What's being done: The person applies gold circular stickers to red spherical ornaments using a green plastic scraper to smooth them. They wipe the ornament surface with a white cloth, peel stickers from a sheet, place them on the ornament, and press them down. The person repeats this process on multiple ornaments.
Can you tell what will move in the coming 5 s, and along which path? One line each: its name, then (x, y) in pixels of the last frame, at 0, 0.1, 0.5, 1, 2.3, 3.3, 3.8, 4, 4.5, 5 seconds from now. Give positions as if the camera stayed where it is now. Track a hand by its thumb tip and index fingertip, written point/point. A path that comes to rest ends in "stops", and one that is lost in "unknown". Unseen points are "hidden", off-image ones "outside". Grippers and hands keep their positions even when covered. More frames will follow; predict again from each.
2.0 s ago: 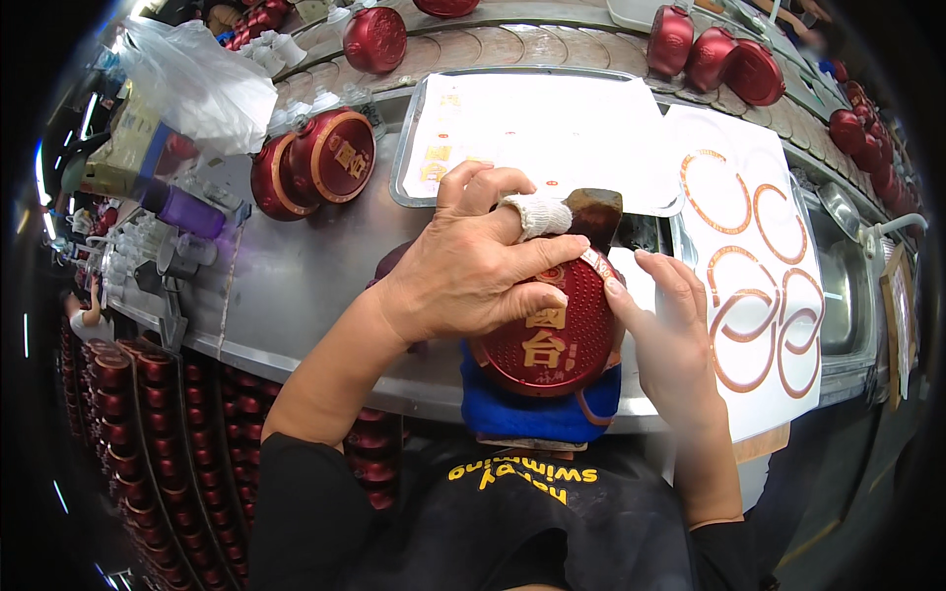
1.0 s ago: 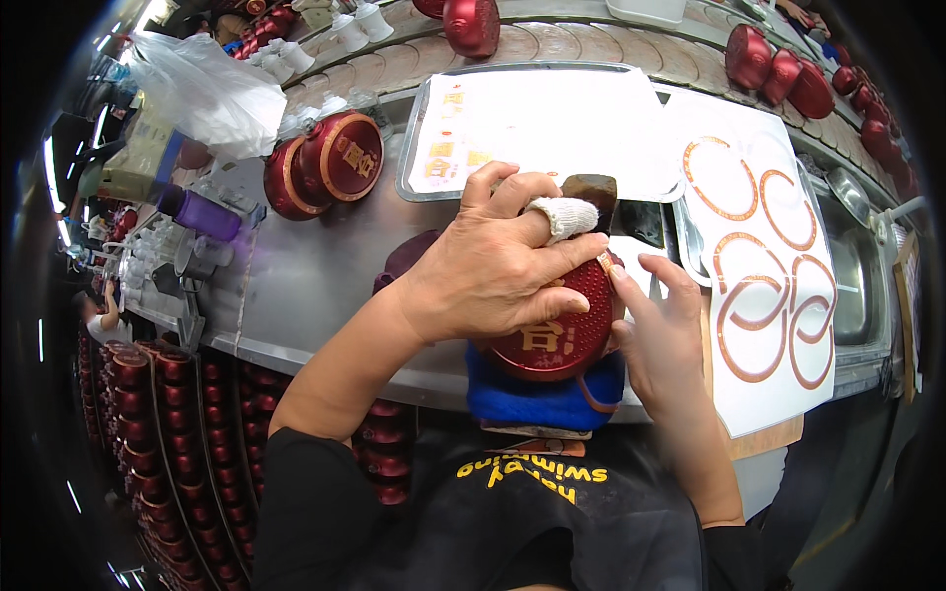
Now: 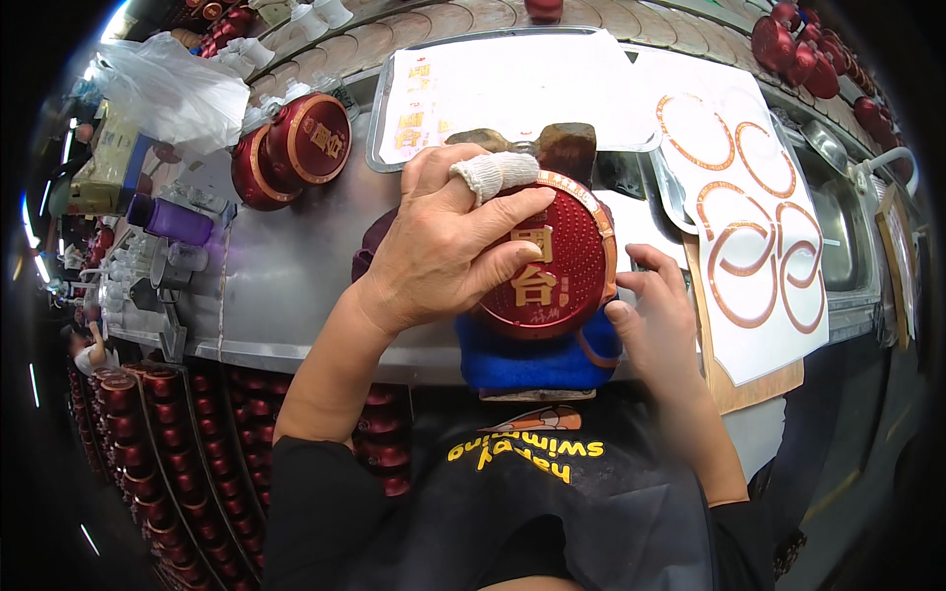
gold ring sticker: (597, 219) (599, 220) (594, 211) (598, 219) (602, 232) (605, 250) (591, 214) (598, 217) (604, 240) (596, 223)
left hand: (533, 254)/(544, 195) (530, 255)/(542, 199) (548, 189)/(550, 168) (589, 193)/(565, 168) (601, 204)/(561, 168) (610, 216)/(562, 162) (592, 172)/(551, 158) (591, 191)/(554, 163) (601, 215)/(560, 169) (588, 190)/(579, 173)
right hand: (606, 301)/(618, 277) (604, 304)/(620, 289) (635, 290)/(643, 289) (639, 292)/(642, 296) (619, 297)/(624, 304) (608, 313)/(618, 314) (615, 286)/(622, 292) (634, 280)/(640, 288) (610, 299)/(615, 307) (621, 292)/(626, 298)

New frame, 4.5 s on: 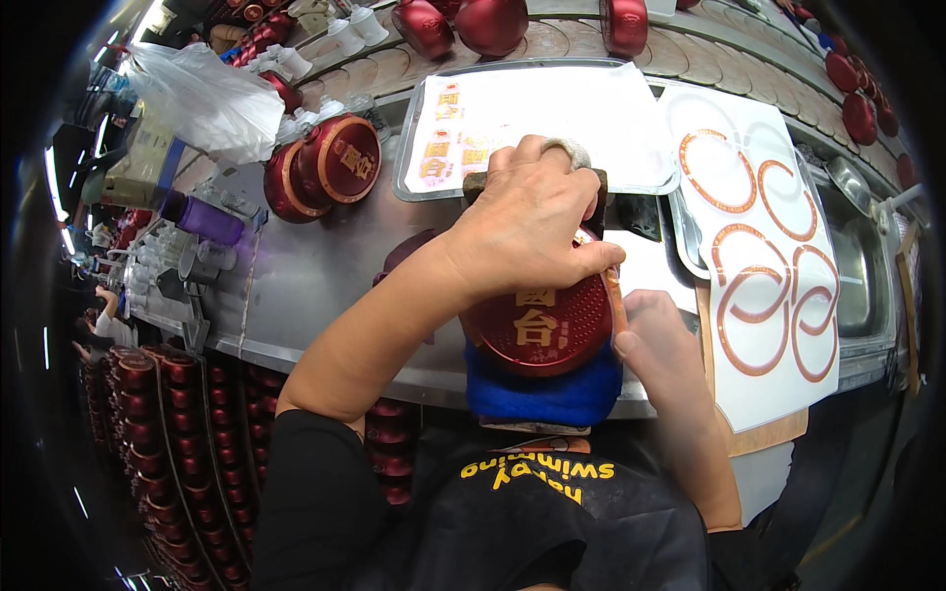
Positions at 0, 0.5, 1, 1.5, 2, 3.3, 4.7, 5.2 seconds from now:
gold ring sticker: (612, 284) (604, 267) (609, 275) (597, 252) (604, 261) (613, 276) (612, 277) (612, 289)
left hand: (609, 259)/(575, 210) (598, 235)/(591, 216) (606, 246)/(608, 237) (560, 290)/(564, 239) (570, 276)/(589, 239) (611, 253)/(580, 217) (611, 250)/(578, 221) (606, 322)/(616, 260)
right hand: (614, 341)/(618, 349) (623, 335)/(629, 341) (634, 338)/(640, 334) (669, 321)/(656, 279) (629, 320)/(631, 300) (626, 318)/(628, 327) (609, 354)/(615, 351) (608, 364)/(609, 355)

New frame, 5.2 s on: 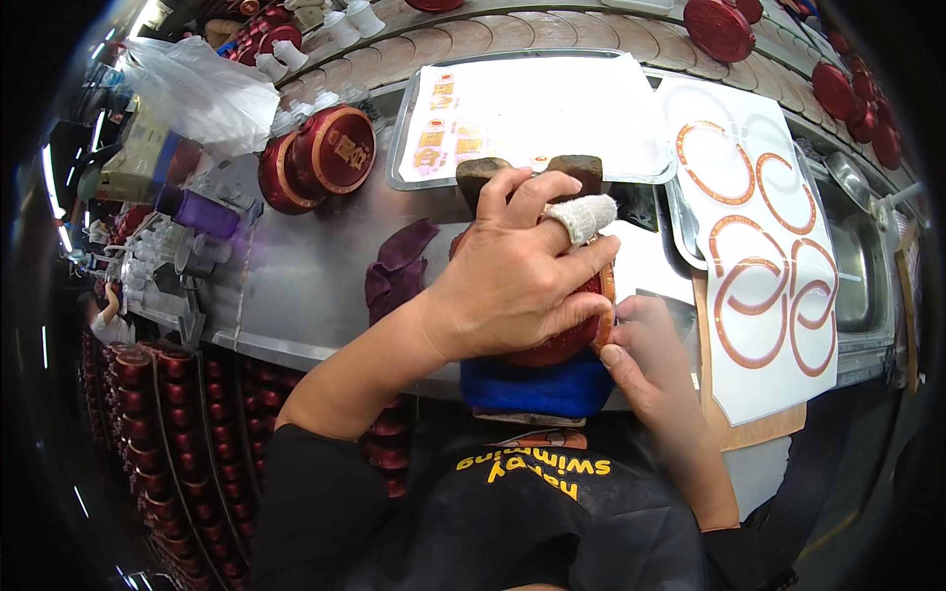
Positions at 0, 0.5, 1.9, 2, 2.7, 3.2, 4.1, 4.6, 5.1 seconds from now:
gold ring sticker: (608, 278) (591, 243) (583, 231) (583, 231) (589, 238) (587, 233) (590, 237) stops
left hand: (601, 312)/(611, 248) (579, 380)/(576, 343) (590, 346)/(584, 334) (586, 346)/(583, 334) (578, 347)/(582, 343) (575, 349)/(577, 346) (578, 356)/(574, 350) (568, 367)/(566, 357) (572, 353)/(569, 353)
right hand: (604, 355)/(604, 345) (631, 322)/(610, 260) (646, 292)/(600, 248) (646, 293)/(600, 248) (661, 323)/(613, 280) (645, 312)/(603, 267) (650, 335)/(606, 290) (635, 357)/(592, 315) (639, 349)/(602, 305)

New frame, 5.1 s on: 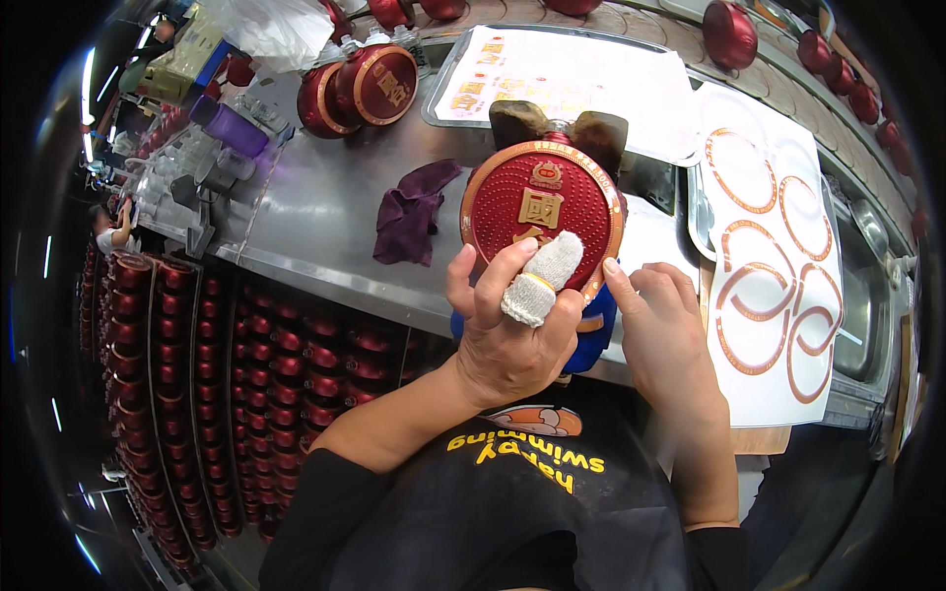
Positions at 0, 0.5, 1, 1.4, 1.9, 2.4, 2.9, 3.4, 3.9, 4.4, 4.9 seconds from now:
left hand: (571, 305)/(568, 301) (543, 308)/(547, 298) (555, 326)/(542, 305) (526, 315)/(529, 310) (511, 319)/(479, 293) (494, 282)/(471, 273) (474, 283)/(474, 277) (541, 301)/(470, 249) (527, 296)/(476, 252) (541, 290)/(461, 223) (532, 289)/(463, 215)
right hand: (637, 320)/(608, 263) (632, 329)/(599, 274) (611, 348)/(577, 292) (619, 347)/(584, 292) (622, 344)/(584, 289) (619, 347)/(578, 293) (611, 325)/(613, 273) (569, 292)/(624, 224) (568, 301)/(622, 223) (577, 292)/(617, 231) (576, 294)/(623, 226)

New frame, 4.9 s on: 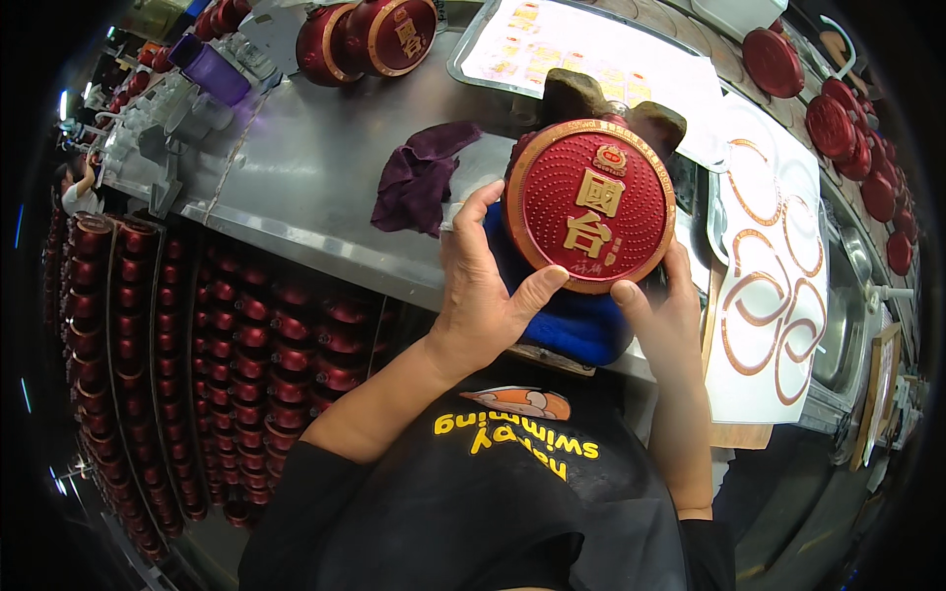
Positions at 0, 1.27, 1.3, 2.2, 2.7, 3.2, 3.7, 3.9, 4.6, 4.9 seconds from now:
left hand: (565, 275)/(494, 185) (560, 267)/(502, 182) (560, 267)/(503, 182) (556, 267)/(504, 183) (553, 267)/(499, 182) (541, 265)/(493, 183) (548, 263)/(500, 185) (555, 261)/(505, 183) (550, 254)/(510, 180) (533, 251)/(511, 180)
right hand: (607, 285)/(650, 219) (612, 284)/(648, 231) (612, 284)/(648, 231) (594, 288)/(680, 223) (610, 286)/(666, 223) (631, 265)/(653, 219) (668, 256)/(653, 219) (653, 266)/(657, 225) stops

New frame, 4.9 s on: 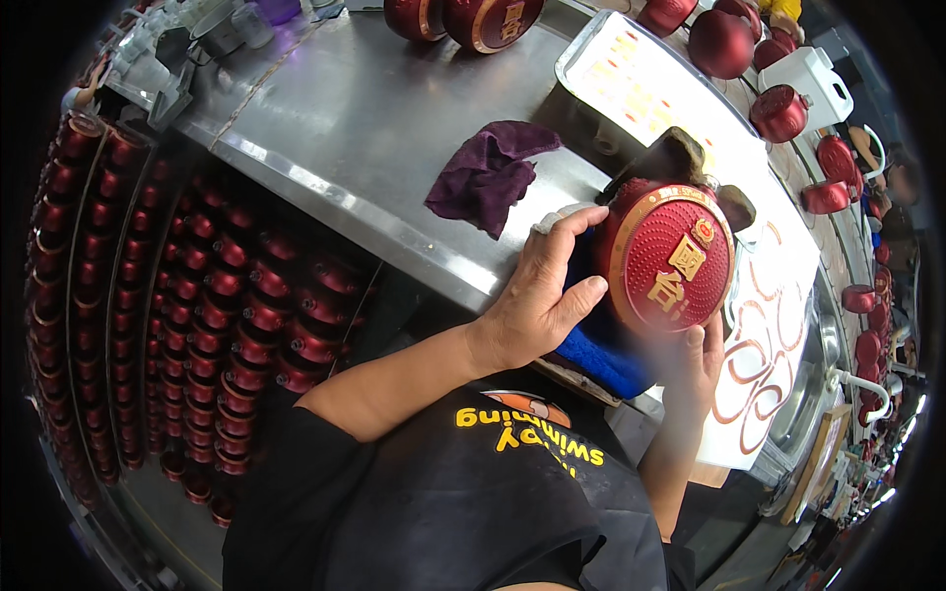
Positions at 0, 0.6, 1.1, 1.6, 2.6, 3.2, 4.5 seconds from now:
gold ring sticker: (729, 245) (728, 245) (725, 239) (727, 238) (727, 237) (730, 256) (729, 280)
green plastic scraper: hidden hidden (706, 326) (693, 324) (688, 334) (653, 340) (708, 332)
left hand: (601, 285)/(595, 209) (599, 278)/(595, 208) (611, 285)/(597, 210) (618, 297)/(600, 207) (622, 297)/(600, 207) (620, 294)/(594, 202) (711, 276)/(730, 230)
right hand: (691, 325)/(693, 284) (703, 325)/(716, 287) (707, 324)/(723, 297) (694, 318)/(709, 291) (685, 334)/(703, 304) (656, 342)/(673, 329) (704, 326)/(715, 318)

